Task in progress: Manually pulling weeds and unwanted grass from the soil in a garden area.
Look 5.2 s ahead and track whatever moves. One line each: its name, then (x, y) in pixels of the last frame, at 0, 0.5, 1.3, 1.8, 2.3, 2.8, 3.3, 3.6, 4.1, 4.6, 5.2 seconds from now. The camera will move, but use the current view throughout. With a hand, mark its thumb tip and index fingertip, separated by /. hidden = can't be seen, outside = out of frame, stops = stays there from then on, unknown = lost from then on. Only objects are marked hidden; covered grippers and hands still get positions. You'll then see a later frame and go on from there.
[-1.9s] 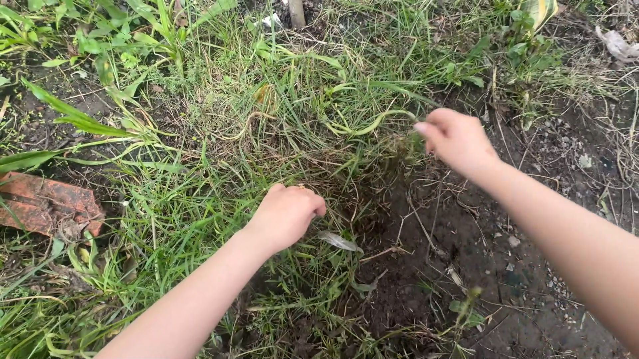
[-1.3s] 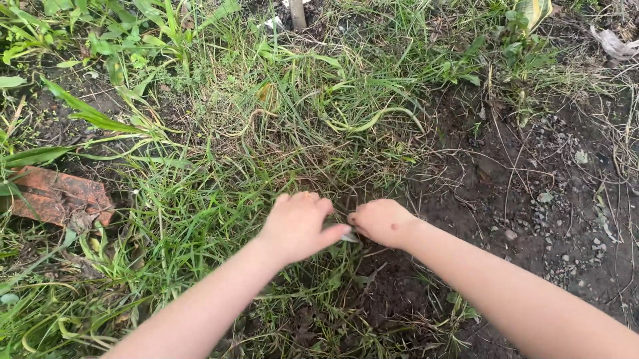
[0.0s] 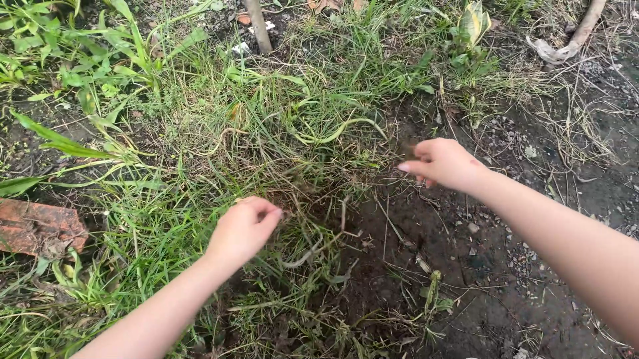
pale dry leaf strip: (303, 258) (303, 258) (307, 253) (346, 209) (391, 158) stops
thin bent twig: (343, 221) (343, 221) (343, 221) (343, 221) (343, 221) (334, 225) (368, 220) (388, 217) stops
left hand: (275, 213)/(279, 218) (212, 220)/(210, 230) (260, 215)/(254, 215) (346, 235)/(307, 198) (299, 205)/(282, 218) (300, 236)/(292, 221) (292, 232)/(278, 215) (294, 243)/(274, 212) (281, 249)/(265, 217) (278, 250)/(262, 224) (286, 266)/(268, 229)
right hand: (408, 167)/(413, 161) (341, 249)/(338, 224) (335, 238)/(347, 239) (356, 188)/(363, 200) (354, 249)/(366, 231) (354, 228)/(363, 234) (360, 222)/(365, 236) (371, 185)/(385, 194) (404, 286)/(414, 256) (372, 181)/(387, 181) (345, 263)/(349, 263)

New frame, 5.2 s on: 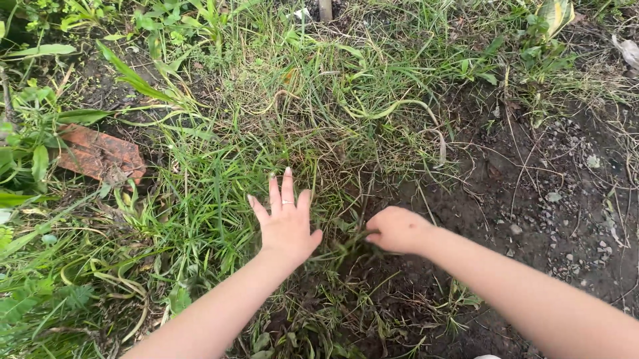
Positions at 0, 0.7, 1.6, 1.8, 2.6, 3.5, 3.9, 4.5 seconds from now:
long wilted leafy weed: (347, 249) (390, 183) (408, 138) stops
left hand: (316, 232)/(303, 193) (297, 182)/(299, 169) (312, 220)/(315, 207) (315, 228)/(314, 214) (323, 222)/(320, 220) (331, 235)/(323, 219) (322, 236)/(318, 225) (320, 230)/(320, 221)
right hand: (373, 241)/(376, 243) (451, 123)/(455, 138) (368, 218)/(371, 206) (341, 240)/(365, 217) (361, 227)/(376, 243) (392, 153)/(406, 154) (345, 217)/(369, 236) (386, 190)/(394, 202)

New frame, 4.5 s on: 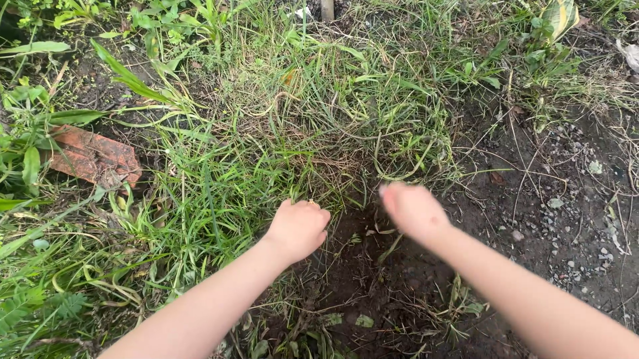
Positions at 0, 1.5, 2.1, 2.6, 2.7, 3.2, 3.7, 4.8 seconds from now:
left hand: (320, 234)/(320, 224) (306, 215)/(307, 215) (305, 209)/(307, 207) (307, 211)/(307, 211) (306, 212)/(307, 212) (306, 210)/(304, 212) stops
right hand: (388, 193)/(396, 205) (340, 205)/(345, 202) (398, 127)/(396, 137) (337, 214)/(343, 214) (343, 210)/(344, 215) (349, 206)/(361, 210) (359, 201)/(362, 201) (350, 185)/(348, 186)

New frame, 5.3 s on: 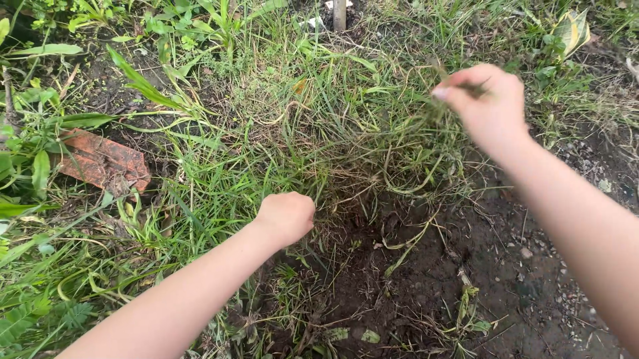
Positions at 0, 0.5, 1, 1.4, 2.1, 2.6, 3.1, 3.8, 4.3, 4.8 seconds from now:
tangled green grass clump: (315, 204) (314, 220) (331, 217) (340, 190) (360, 102) hidden hidden hidden hidden hidden
left hand: (302, 223)/(295, 229) (309, 217)/(307, 221) (316, 222)/(321, 210) (319, 177)/(326, 161) (281, 163)/(299, 138) (261, 184)/(280, 176) (264, 173)/(280, 165) (270, 176)/(280, 164) (283, 172)/(289, 166) (301, 198)/(305, 180)
right hand: (440, 90)/(442, 91) (311, 251)/(332, 233) (346, 219)/(347, 221) (364, 181)/(369, 189) (390, 77)/(422, 72) (325, 231)/(322, 228) (321, 215)/(319, 217) (301, 224)/(305, 213) (335, 211)/(330, 212) (354, 187)/(349, 200)

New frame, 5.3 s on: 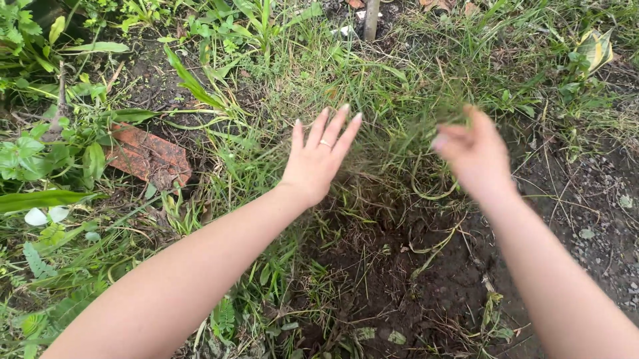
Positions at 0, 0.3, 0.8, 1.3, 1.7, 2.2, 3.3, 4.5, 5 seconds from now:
bunch of grass with roots: hidden (345, 204) (348, 187) (355, 176) (368, 174) (371, 185) (363, 167) hidden hidden
left hand: (309, 167)/(355, 116) (309, 175)/(332, 124) (300, 173)/(319, 134) (306, 177)/(336, 149) (320, 188)/(335, 152) (333, 192)/(344, 158) (284, 170)/(298, 145) (274, 215)/(276, 210) (274, 219)/(279, 209)
right hand: (440, 142)/(459, 114) (355, 227)/(360, 213) (356, 207)/(356, 209) (370, 189)/(370, 201) (384, 185)/(384, 197) (388, 195)/(392, 213) (360, 248)/(353, 239) (363, 180)/(362, 184) (335, 237)/(337, 235)

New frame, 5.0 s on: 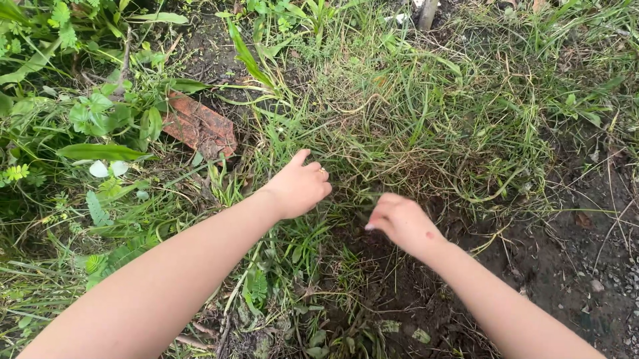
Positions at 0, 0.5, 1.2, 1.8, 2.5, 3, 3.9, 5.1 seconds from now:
muddy weed clump: hidden hidden hidden hidden hidden hidden (328, 248) (210, 199)
left hand: (312, 198)/(318, 189) (313, 198)/(320, 190) (324, 200)/(327, 193) (330, 203)/(331, 197) (326, 203)/(331, 196) (347, 270)/(345, 254) (327, 244)/(319, 239) (166, 185)/(144, 179)
right hand: (370, 223)/(373, 222) (371, 256)/(363, 243) (379, 213)/(384, 214) (357, 275)/(351, 267) (368, 235)/(364, 234) (408, 212)/(398, 191) (354, 238)/(352, 240) (347, 250)/(339, 241)

